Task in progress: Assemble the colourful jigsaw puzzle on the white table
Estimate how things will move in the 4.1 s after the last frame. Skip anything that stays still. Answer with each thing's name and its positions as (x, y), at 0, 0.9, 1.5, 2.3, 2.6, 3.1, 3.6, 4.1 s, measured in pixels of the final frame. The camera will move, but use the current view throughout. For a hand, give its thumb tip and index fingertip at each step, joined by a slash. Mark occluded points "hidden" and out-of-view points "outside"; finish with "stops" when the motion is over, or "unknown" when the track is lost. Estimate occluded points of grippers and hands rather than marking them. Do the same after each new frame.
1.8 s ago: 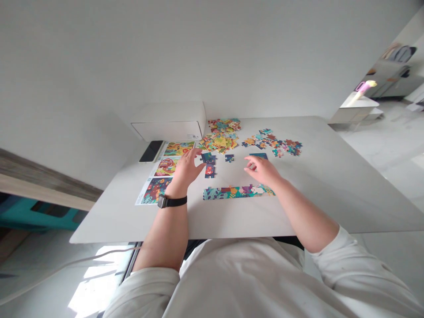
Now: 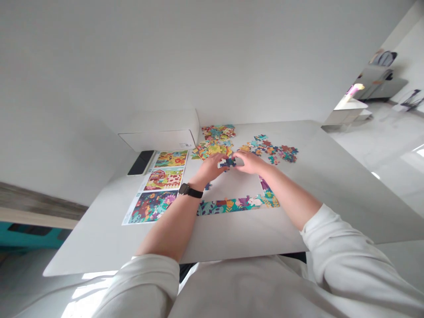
left hand: (227, 167)/(229, 159) (220, 171)/(225, 164) (218, 171)/(221, 162) (221, 171)/(225, 164) (221, 171)/(225, 164) (216, 170)/(220, 162) (205, 165)/(207, 161) (203, 177)/(207, 169)
right hand: (236, 167)/(231, 161) (238, 168)/(234, 166) (239, 169)/(235, 165) (238, 169)/(234, 166) (238, 169)/(234, 166) (239, 168)/(235, 165) (243, 162)/(239, 159) (241, 166)/(236, 163)

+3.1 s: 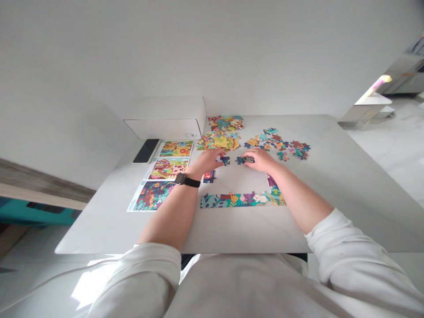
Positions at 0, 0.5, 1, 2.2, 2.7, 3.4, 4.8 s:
left hand: (221, 162)/(226, 155) (209, 157)/(212, 153) (208, 169)/(211, 161) (210, 159)/(212, 154) (211, 165)/(215, 160) (226, 146)/(217, 155) (234, 143)/(232, 139)
right hand: (245, 162)/(241, 159) (250, 156)/(245, 153) (247, 161)/(242, 156) (245, 164)/(238, 157) (246, 162)/(240, 159) (255, 144)/(254, 139) (247, 143)/(249, 138)

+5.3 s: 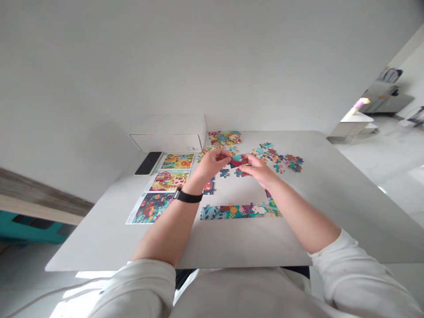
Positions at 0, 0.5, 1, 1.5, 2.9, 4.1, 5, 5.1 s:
red and teal puzzle piece: (237, 161) (236, 163) (232, 163) (217, 179) (208, 196) stops
left hand: (233, 160)/(230, 159) (234, 158)/(230, 157) (229, 160)/(225, 158) (219, 176)/(216, 174) (203, 202)/(203, 198) stops
right hand: (238, 167)/(238, 159) (239, 164)/(241, 166) (235, 171)/(236, 162) (227, 186)/(223, 181) (214, 204)/(209, 201) (216, 206)/(209, 203) (218, 200)/(212, 197) (218, 201)/(213, 197)

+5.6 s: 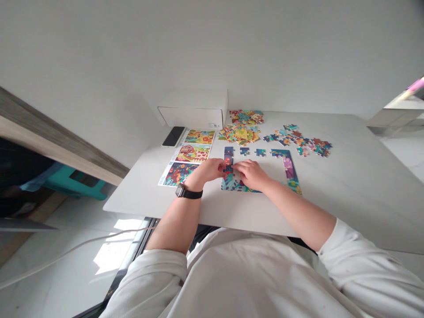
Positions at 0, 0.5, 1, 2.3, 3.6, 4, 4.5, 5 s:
left hand: (223, 174)/(224, 170) (225, 171)/(227, 165) (226, 172)/(231, 168) (225, 172)/(230, 168) (229, 162)/(229, 153) (242, 136)/(242, 135) (257, 133)/(245, 142) (249, 126)/(237, 135)
right hand: (240, 173)/(230, 168) (239, 175)/(229, 168) (240, 175)/(229, 170) (242, 173)/(230, 167) (283, 159)/(277, 156) (281, 161)/(275, 158) (285, 157)/(279, 153) (284, 144)/(288, 141)

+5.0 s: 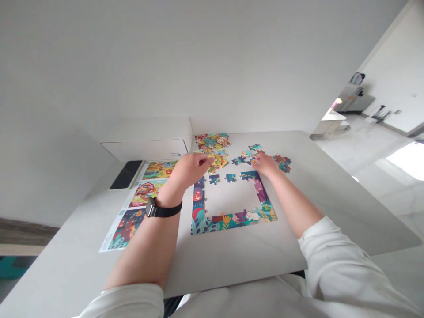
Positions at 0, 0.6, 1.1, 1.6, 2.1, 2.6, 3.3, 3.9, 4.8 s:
orange and navy puzzle piece: (255, 163) (253, 161) (231, 170) (229, 170) (229, 171) (230, 176) stops
left hand: (212, 159)/(200, 170) (218, 165)/(210, 173) (224, 164)/(221, 163) (225, 169)/(221, 171) (224, 174)/(222, 179) (226, 173)/(224, 174) (221, 171)/(221, 175) (220, 173)/(219, 174) (223, 174)/(223, 173)
right hand: (252, 164)/(255, 161) (254, 163)/(252, 157) (232, 167)/(236, 162) (231, 166)/(232, 166) (232, 165)/(234, 170) (229, 169)/(232, 172) (230, 170)/(230, 167) (229, 170)/(228, 165) (234, 173)/(228, 169)

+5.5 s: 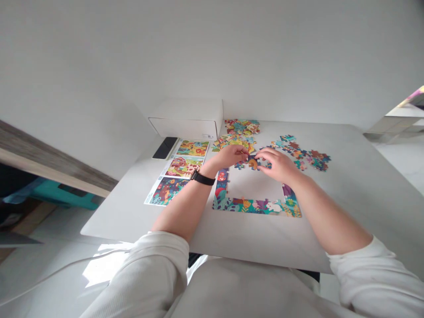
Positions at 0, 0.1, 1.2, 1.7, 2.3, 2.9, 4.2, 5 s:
left hand: (246, 157)/(248, 157) (244, 157)/(246, 157) (236, 166)/(241, 162) (235, 166)/(242, 166) (234, 166)/(241, 166) (234, 166)/(241, 165) (235, 165)/(241, 161) (236, 166)/(243, 162)
right hand: (259, 166)/(253, 159) (259, 166)/(254, 160) (252, 167)/(249, 165) (255, 169)/(250, 160) (260, 167)/(256, 161) (258, 168)/(253, 164) (270, 169)/(265, 163) (264, 170)/(258, 162)

